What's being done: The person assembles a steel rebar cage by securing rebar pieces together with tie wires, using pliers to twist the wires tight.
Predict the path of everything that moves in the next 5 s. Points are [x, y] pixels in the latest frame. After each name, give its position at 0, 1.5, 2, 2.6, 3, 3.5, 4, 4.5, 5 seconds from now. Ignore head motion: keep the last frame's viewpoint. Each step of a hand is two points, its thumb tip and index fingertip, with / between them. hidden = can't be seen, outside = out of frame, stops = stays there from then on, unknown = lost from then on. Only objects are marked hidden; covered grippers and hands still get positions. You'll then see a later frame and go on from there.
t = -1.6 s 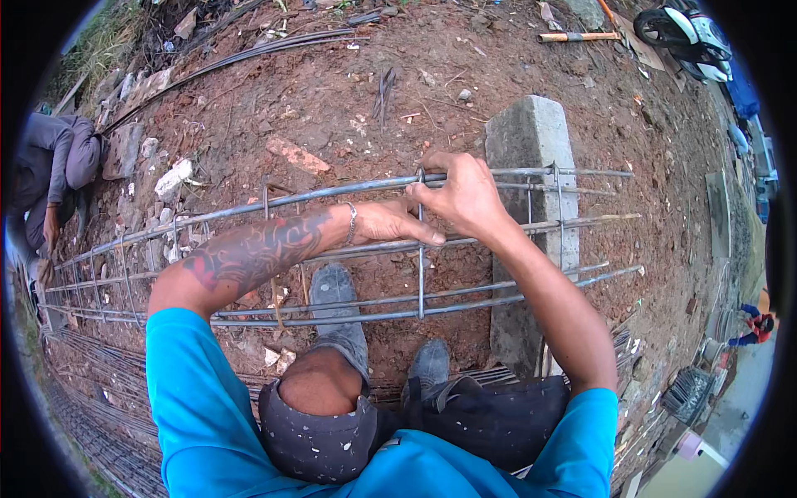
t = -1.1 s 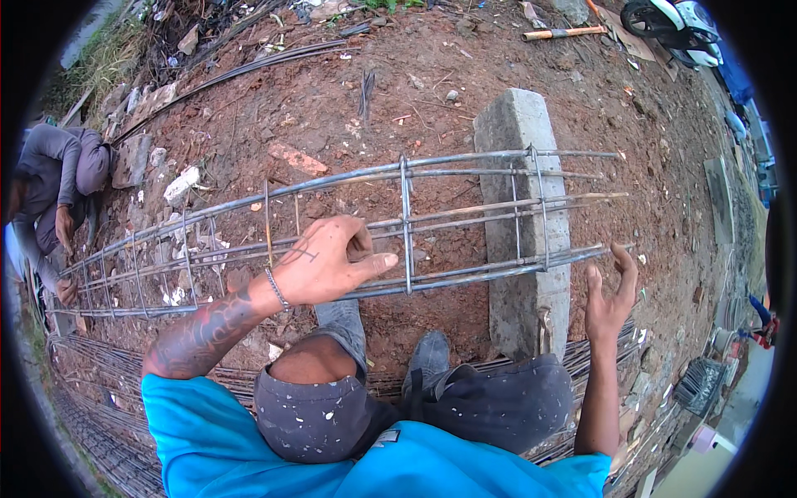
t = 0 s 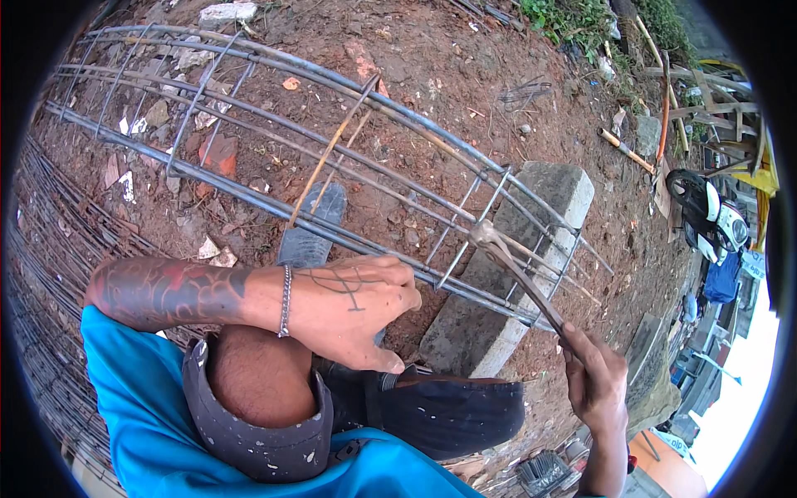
steel rebar cage: [336, 162] [331, 151] [316, 150] [329, 160] [338, 158] [348, 158] stops
long pliers with dark blue handles: [529, 289] [539, 182] [481, 188] [531, 214] [596, 190] [576, 188] [567, 172] [560, 158] [562, 163]
bundle of thin tie wires: hidden hidden hidden hidden hidden [508, 101] [509, 98] [510, 94] [539, 109]
left hand: [388, 372]/[402, 312] [453, 270]/[415, 254] [438, 267]/[412, 245] [445, 275]/[415, 259] [439, 278]/[410, 241] [483, 148]/[490, 152] [486, 143]/[482, 150] [485, 143]/[483, 147] [524, 118]/[542, 117]
right hand: [567, 357]/[566, 325] [603, 256]/[595, 211] [580, 252]/[579, 246] [595, 270]/[594, 249] [610, 243]/[609, 234] [622, 198]/[614, 199] [605, 165]/[599, 166] [578, 112]/[573, 107] [574, 115]/[590, 131]

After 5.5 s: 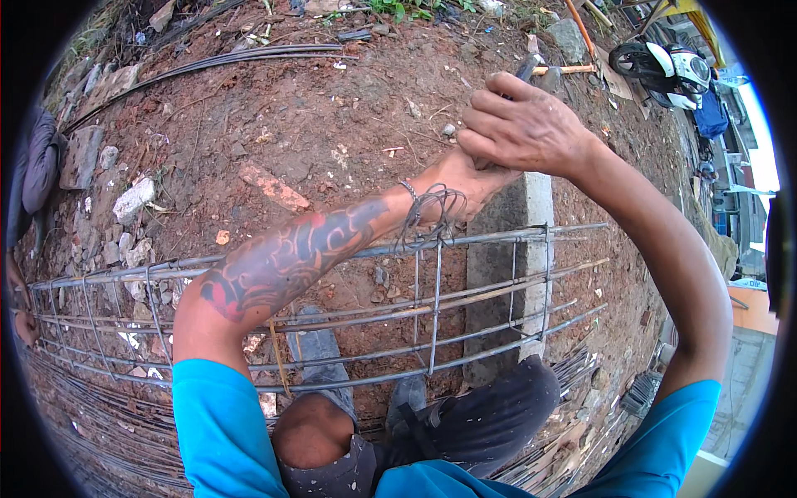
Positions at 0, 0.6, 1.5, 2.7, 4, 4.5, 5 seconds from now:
long pliers with dark blue handles: [501, 134] [483, 151] hidden [453, 156] [482, 165] [471, 162] [461, 167]
bundle of thin tie wires: [431, 212] [446, 196] hidden [413, 145] hidden hidden hidden
left hand: [515, 170]/[498, 193] [506, 167]/[491, 184] [595, 223]/[546, 136] [478, 132]/[462, 147] [528, 176]/[516, 151] [500, 161]/[488, 163] [493, 160]/[482, 162]
right hand: [488, 139]/[480, 117] [515, 24]/[481, 53] [599, 76]/[557, 75] [450, 53]/[452, 71] [520, 95]/[516, 82] [493, 75]/[483, 80] [477, 83]/[465, 93]

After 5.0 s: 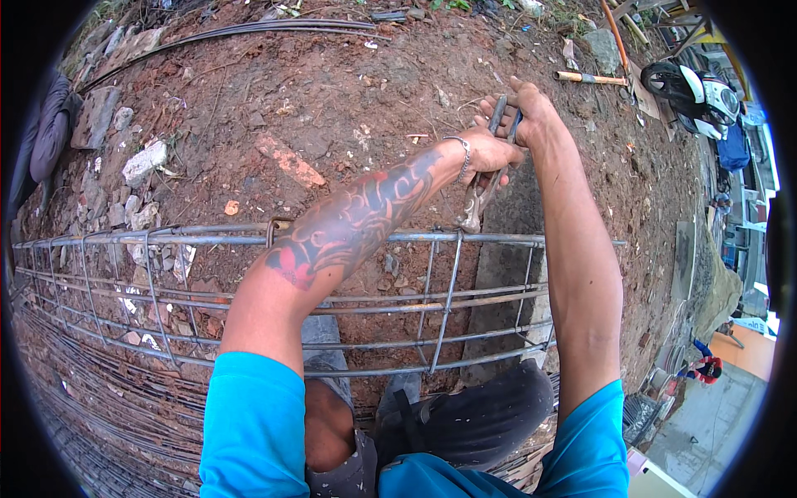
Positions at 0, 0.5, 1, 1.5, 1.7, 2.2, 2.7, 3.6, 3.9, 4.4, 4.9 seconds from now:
long pliers with dark blue handles: [489, 164] [528, 150] [515, 138] [467, 162] [468, 151] [509, 135] [523, 131] [528, 134] [527, 135] [524, 138] [536, 141]
bundle of thin tie wires: hidden [518, 190] [514, 202] [495, 176] [495, 172] [512, 182] [484, 168] [436, 148] [454, 159] [486, 180] [484, 180]
left hand: [523, 162]/[512, 162] [609, 35]/outside [530, 141]/[509, 156] [495, 138]/[487, 150] [485, 131]/[478, 144] [557, 137]/[538, 139] [561, 144]/[547, 144] [545, 141]/[522, 145] [625, 215]/[593, 121] [573, 141]/[558, 162] [559, 133]/[572, 168]
right hand: [515, 82]/[501, 90] [617, 53]/[577, 64] [555, 16]/[520, 47] [455, 74]/[457, 100] [450, 53]/[460, 79] [573, 15]/[546, 45] [554, 9]/[536, 42] [554, 21]/[557, 60] [549, 24]/[551, 58] [568, 43]/[535, 39] [607, 33]/[557, 14]

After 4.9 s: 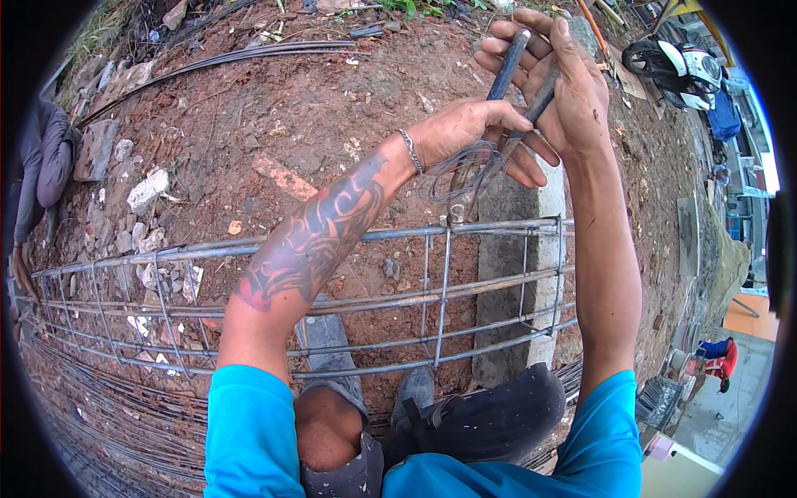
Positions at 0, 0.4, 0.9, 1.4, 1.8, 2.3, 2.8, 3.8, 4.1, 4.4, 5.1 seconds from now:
steel rebar cage: [311, 305] [311, 305] [311, 305] [311, 305] [311, 305] [311, 305] [311, 305] [296, 285] [312, 268] [294, 289] [241, 287]
long pliers with dark blue handles: [502, 127] [489, 127] [492, 129] [498, 127] [491, 139] [473, 122] [458, 117] [667, 325] [641, 375] [639, 358] outside
bundle of thin tie wires: [461, 172] [454, 172] [451, 176] [508, 201] [474, 187] [468, 193] [462, 198] hidden hidden hidden [365, 447]
left hand: [524, 116]/[545, 149] [503, 128]/[529, 135] [507, 126]/[527, 149] [533, 143]/[515, 151] [536, 133]/[522, 146] [505, 119]/[479, 134] [498, 117]/[472, 137] [430, 273]/[364, 277] [429, 244]/[422, 246] [456, 243]/[388, 221] [305, 424]/[371, 413]
right hand: [548, 11]/[501, 5] [512, 57]/[495, 39] [530, 54]/[502, 30] [505, 15]/[502, 45] outside/[529, 38] outside/[479, 27] outside/[449, 31] [748, 291]/[740, 269] [711, 351]/[706, 339] [727, 336]/[721, 322] outside

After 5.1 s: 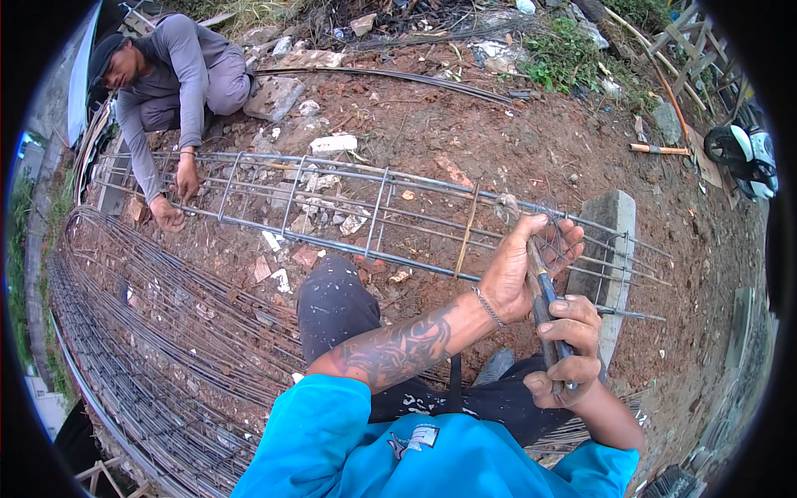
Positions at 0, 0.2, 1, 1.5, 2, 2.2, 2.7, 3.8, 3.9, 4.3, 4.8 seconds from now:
long pliers with dark blue handles: [540, 286] [496, 265] [542, 286] [454, 176] [458, 175] [450, 174] [542, 224] hidden hidden hidden hidden
bundle of thin tie wires: [552, 243] [502, 214] [387, 207] hidden hidden hidden hidden hidden hidden hidden hidden
left hand: [540, 211]/[559, 222] [510, 227]/[512, 203] [420, 219]/[406, 219] [452, 265]/[461, 278] [460, 268]/[460, 280] [465, 268]/[461, 278] [459, 269]/[453, 280] [471, 270]/[458, 277] [455, 269]/[446, 276] [467, 266]/[453, 273] [465, 263]/[457, 274]
right hand: [521, 394]/[557, 358] [462, 354]/[517, 304] [547, 327]/[548, 316] [492, 204]/[482, 200] [485, 211]/[478, 205] [480, 211]/[477, 204] [565, 241]/[567, 240] [512, 210]/[506, 213] [495, 214]/[490, 217] [498, 215]/[497, 216] [541, 230]/[541, 230]

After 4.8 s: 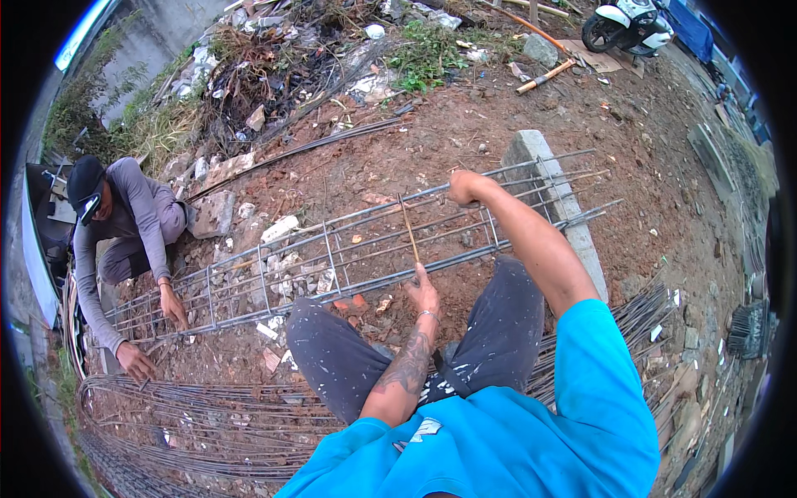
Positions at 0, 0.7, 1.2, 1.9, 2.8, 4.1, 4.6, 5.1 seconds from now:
single thin tie wire: hidden hidden hidden [436, 222] [450, 293] [427, 272] [419, 275] [419, 277]
left hand: [420, 262]/[422, 277] [422, 211]/[448, 214] [442, 252]/[426, 213] [446, 268]/[430, 224] [444, 301]/[441, 306] [427, 255]/[420, 249] [420, 255]/[418, 252] [413, 283]/[414, 276]
right hand: [462, 201]/[464, 201] [590, 299]/[597, 288] [412, 223]/[415, 205] [436, 181]/[431, 185] [458, 258]/[453, 249] [428, 273]/[424, 272] [423, 279]/[421, 276] [423, 277]/[423, 274]

